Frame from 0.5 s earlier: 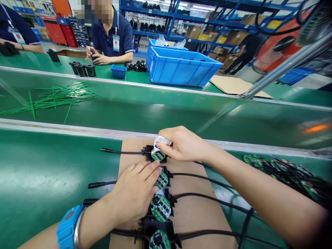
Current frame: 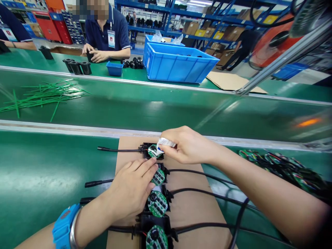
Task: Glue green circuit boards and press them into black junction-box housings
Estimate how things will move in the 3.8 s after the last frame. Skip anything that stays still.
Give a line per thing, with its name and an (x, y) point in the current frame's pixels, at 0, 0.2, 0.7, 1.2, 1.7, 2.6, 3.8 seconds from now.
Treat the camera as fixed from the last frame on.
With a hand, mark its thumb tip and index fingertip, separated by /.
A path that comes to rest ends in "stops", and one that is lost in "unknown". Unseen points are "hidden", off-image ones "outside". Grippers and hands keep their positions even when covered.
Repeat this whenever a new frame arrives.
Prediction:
white glue tube: (165, 143) (168, 143) (165, 138) (168, 161) (162, 167) (167, 160) (175, 206)
left hand: (152, 183)/(158, 168) (152, 182)/(158, 167) (152, 183)/(158, 168) (159, 223)/(165, 204) (159, 223)/(164, 198) (157, 224)/(164, 200) outside/(159, 231)
right hand: (162, 145)/(170, 151) (165, 145)/(173, 151) (162, 139)/(167, 145) (165, 161)/(169, 168) (159, 167)/(169, 178) (165, 161)/(171, 170) (172, 207)/(174, 212)

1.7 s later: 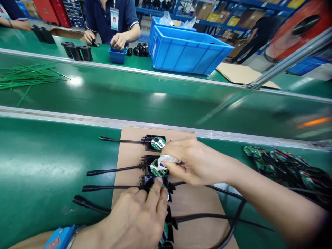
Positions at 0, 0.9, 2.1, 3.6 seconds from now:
white glue tube: (167, 160) (173, 153) (179, 198) outside
left hand: (161, 212)/(166, 189) (159, 213)/(166, 191) (148, 246)/(160, 219) outside
right hand: (165, 160)/(174, 171) (171, 154)/(176, 162) (177, 199)/(178, 203) outside

